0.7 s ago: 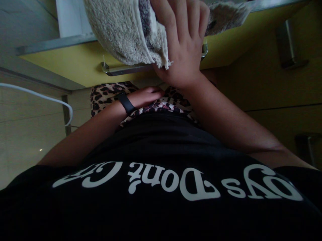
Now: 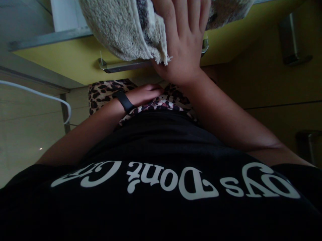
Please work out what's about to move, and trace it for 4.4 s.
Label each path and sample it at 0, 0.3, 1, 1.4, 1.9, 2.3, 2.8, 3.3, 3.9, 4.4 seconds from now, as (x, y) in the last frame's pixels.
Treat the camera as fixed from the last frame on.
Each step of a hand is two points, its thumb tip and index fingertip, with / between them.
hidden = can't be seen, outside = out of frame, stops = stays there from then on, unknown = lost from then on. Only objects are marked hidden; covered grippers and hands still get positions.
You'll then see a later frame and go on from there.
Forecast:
right hand: (154, 43)/outside (155, 39)/outside (156, 38)/outside (157, 39)/outside (151, 43)/outside (156, 43)/outside (153, 33)/outside (152, 35)/outside (162, 42)/outside (162, 37)/outside

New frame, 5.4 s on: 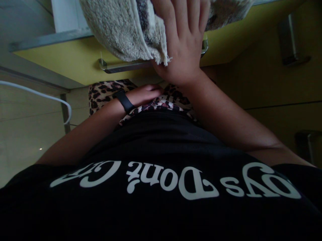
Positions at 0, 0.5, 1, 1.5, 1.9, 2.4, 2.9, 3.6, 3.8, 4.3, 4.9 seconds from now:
right hand: (161, 41)/outside (159, 41)/outside (171, 37)/outside (154, 36)/outside (156, 40)/outside (160, 40)/outside (157, 40)/outside (156, 45)/outside (161, 42)/outside (156, 41)/outside (164, 41)/outside

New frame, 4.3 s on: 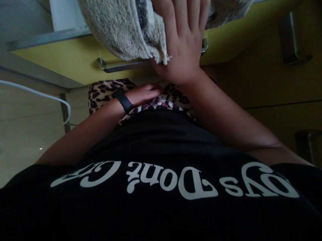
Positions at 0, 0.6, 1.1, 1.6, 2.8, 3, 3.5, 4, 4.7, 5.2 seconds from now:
right hand: (155, 40)/outside (163, 40)/outside (152, 35)/outside (153, 39)/outside (152, 42)/outside (153, 41)/outside (149, 42)/outside (150, 43)/outside (146, 42)/outside (149, 37)/outside

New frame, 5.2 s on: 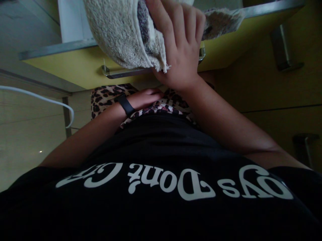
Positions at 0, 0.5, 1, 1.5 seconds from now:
right hand: (150, 47)/outside (147, 49)/outside (149, 48)/outside (147, 54)/outside

